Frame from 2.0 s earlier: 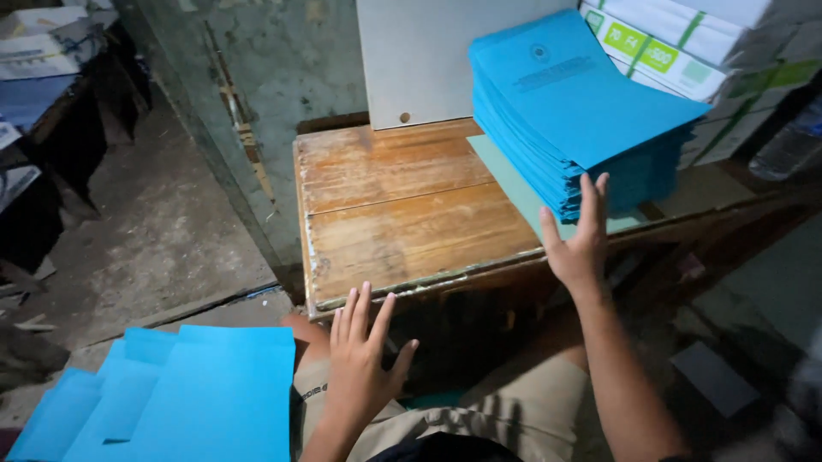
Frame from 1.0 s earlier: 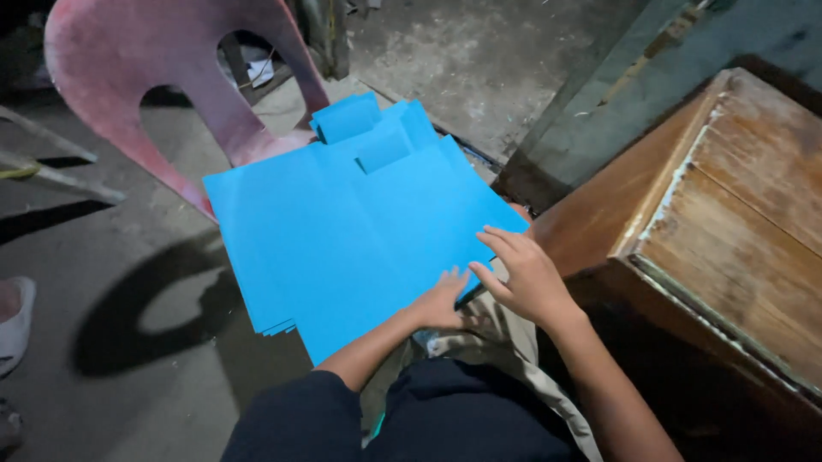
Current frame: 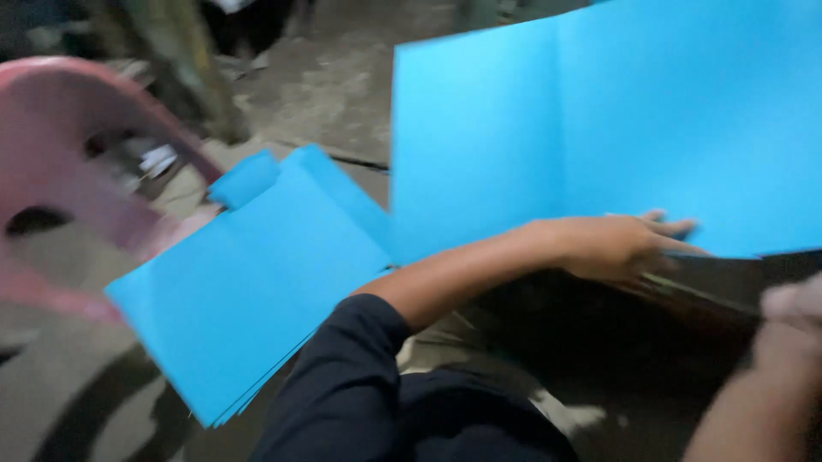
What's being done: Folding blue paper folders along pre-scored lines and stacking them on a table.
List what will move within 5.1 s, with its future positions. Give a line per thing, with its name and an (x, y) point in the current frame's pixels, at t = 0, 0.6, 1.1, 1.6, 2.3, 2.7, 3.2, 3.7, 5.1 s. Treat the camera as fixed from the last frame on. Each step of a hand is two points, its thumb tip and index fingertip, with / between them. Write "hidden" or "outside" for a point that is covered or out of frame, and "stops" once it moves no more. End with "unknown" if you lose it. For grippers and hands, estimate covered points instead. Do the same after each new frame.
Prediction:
blue paper folder: (578, 148) (611, 184) (571, 191) (584, 194) (623, 184) (601, 173) (603, 232) (583, 248) (577, 247)
left hand: (654, 271)/(709, 254) (687, 325)/(661, 296) (713, 181)/(701, 155) (723, 196)/(713, 173) (623, 288)/(643, 224) (597, 292)/(631, 266) (563, 356)/(613, 342) (621, 194)/(637, 140) (638, 196)/(632, 170)
right hand: outside (672, 256)/(718, 238) (670, 275)/(721, 243) (691, 259)/(726, 244) (664, 277)/(728, 266) (678, 275)/(716, 264) (727, 236)/(740, 209) (694, 222)/(726, 202) (676, 207)/(689, 192)

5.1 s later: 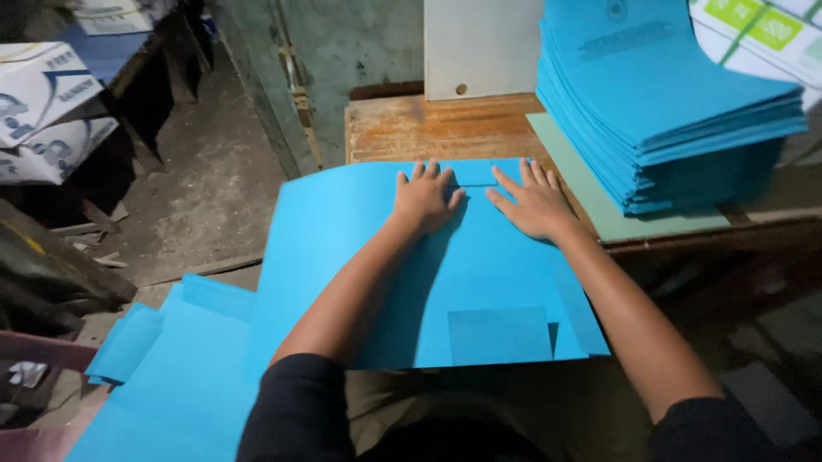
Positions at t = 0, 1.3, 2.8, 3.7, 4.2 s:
blue paper folder: (421, 263) (506, 243) (468, 206) (500, 236) (503, 237)
left hand: (462, 193)/(452, 174) (447, 354)/(469, 363) (462, 302)/(443, 251) (426, 204)/(403, 175) (436, 212)/(406, 169)
right hand: (483, 192)/(494, 173) (570, 134)/(526, 140) (385, 187)/(392, 164) (436, 302)/(426, 263) (563, 348)/(520, 372)

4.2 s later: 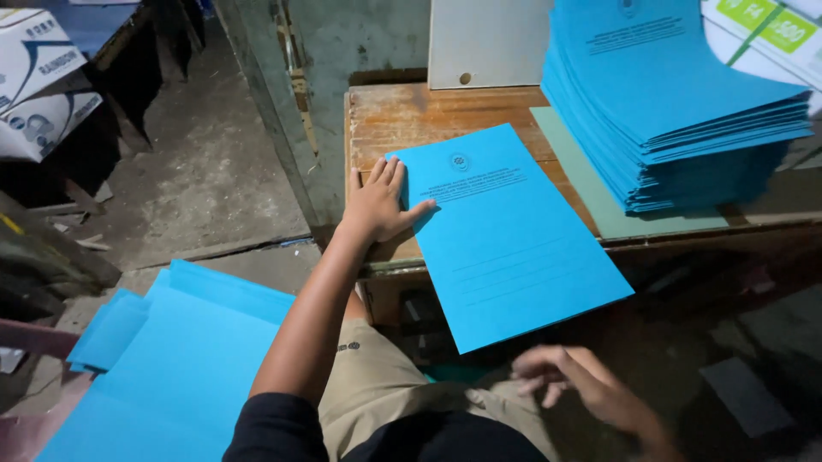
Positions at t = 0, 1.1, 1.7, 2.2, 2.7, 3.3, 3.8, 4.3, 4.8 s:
blue paper folder: (501, 234) (676, 77) (647, 77) stops
blue paper folder: (173, 391) (173, 391) (173, 391) (173, 391) (173, 391) (100, 438) (104, 435) (96, 401) (200, 209)
left hand: (433, 205)/(402, 160) (425, 196)/(389, 151) (422, 200)/(393, 161) (417, 194)/(392, 163) (363, 195)/(354, 174) (306, 380)/(260, 353) (302, 384)/(283, 356) (230, 367)/(239, 349) (349, 265)/(357, 244)
right hand: (558, 347)/(514, 369) (604, 158)/(629, 130) (539, 111)/(566, 109) (483, 141)/(430, 161) (362, 230)/(373, 198) (248, 361)/(257, 336) (255, 364)/(263, 343) (216, 301)/(253, 263) (399, 175)/(406, 140)

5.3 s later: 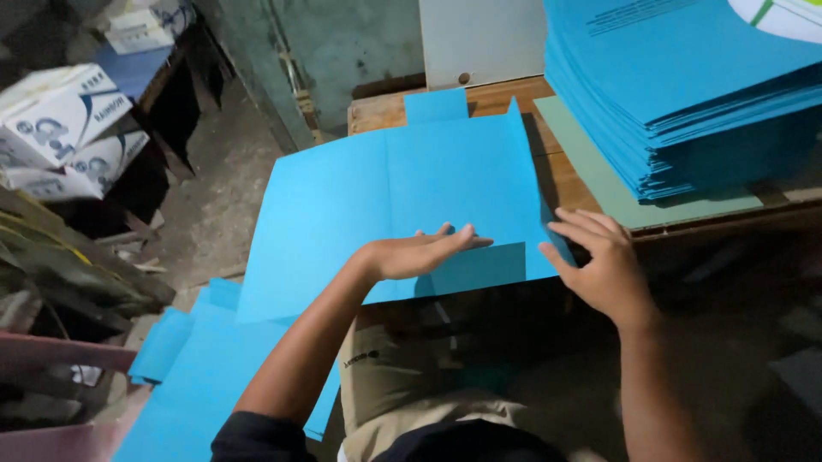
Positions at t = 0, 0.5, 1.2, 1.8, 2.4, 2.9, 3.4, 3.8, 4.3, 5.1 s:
blue paper folder: (392, 216) (418, 211) (409, 199) (422, 203) (375, 217) (386, 244) (400, 259) (404, 261) (402, 260) (397, 267)
left hand: (479, 225)/(484, 244) (551, 197)/(549, 188) (525, 151)/(511, 122) (473, 287)/(492, 257) (465, 295)/(468, 238) (471, 339)/(486, 287) (447, 176)/(420, 145) (458, 168)/(429, 131) (465, 186)/(444, 162) (470, 190)/(463, 162)
right hand: (543, 248)/(547, 229) (533, 252)/(541, 222) (530, 251)/(542, 222) (524, 256)/(543, 220) (489, 264)/(530, 220) (543, 178)/(541, 178) (512, 187)/(522, 166) (509, 184)/(521, 168) (436, 160)/(444, 148) (457, 172)/(469, 148)

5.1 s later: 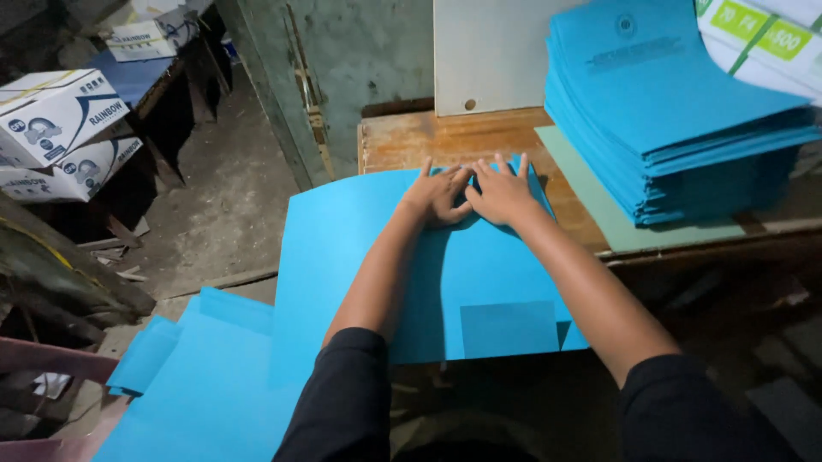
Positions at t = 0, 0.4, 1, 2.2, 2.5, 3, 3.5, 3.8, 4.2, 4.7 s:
blue paper folder: (421, 267) (423, 266) (405, 243) (410, 231) (406, 230) (401, 220) (474, 210) (467, 210) (462, 207) (469, 213)
left hand: (476, 205)/(470, 179) (474, 201)/(445, 169) (526, 175)/(518, 154) (484, 307)/(502, 275) (490, 325)/(495, 303) (429, 309)/(409, 271) (481, 325)/(479, 282) (472, 286)/(466, 245) (469, 245)/(458, 214) (432, 163)/(405, 143)
right hand: (464, 188)/(475, 166) (467, 179)/(485, 162) (524, 198)/(526, 192) (527, 262)/(549, 230) (522, 298)/(496, 253) (498, 299)/(488, 253) (559, 291)/(558, 283) (495, 242)/(511, 210) stops

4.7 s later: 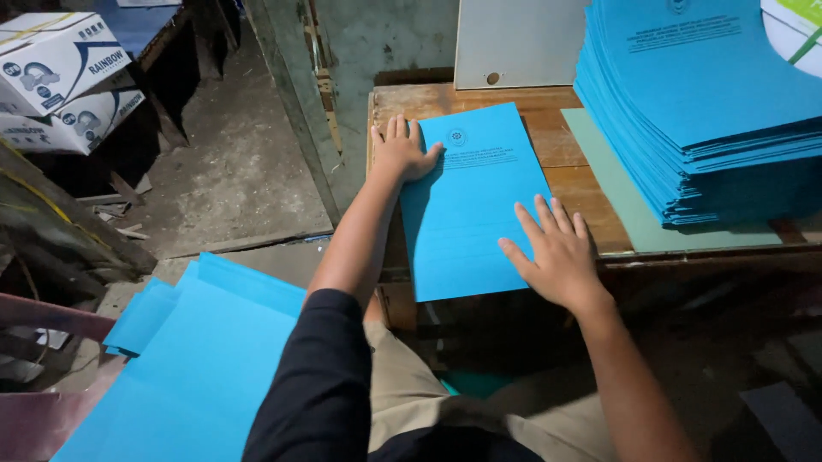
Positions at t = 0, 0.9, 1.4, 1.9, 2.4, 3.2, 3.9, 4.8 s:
blue paper folder: (478, 203) (478, 203) (481, 202) (482, 201) (482, 198) (476, 202) (514, 190) (694, 86)
left hand: (442, 145)/(415, 122) (496, 270)/(484, 210) (491, 248)/(473, 202) (457, 165)/(433, 136) (479, 251)/(451, 196) (475, 296)/(454, 221) (468, 262)/(450, 207) (483, 293)/(472, 231)
right hand: (503, 243)/(519, 209) (461, 159)/(472, 137) (481, 196)/(505, 160) (498, 237)/(510, 192) (497, 234)/(511, 189) (590, 300)/(560, 325) (555, 265)/(549, 256) (791, 157)/outside

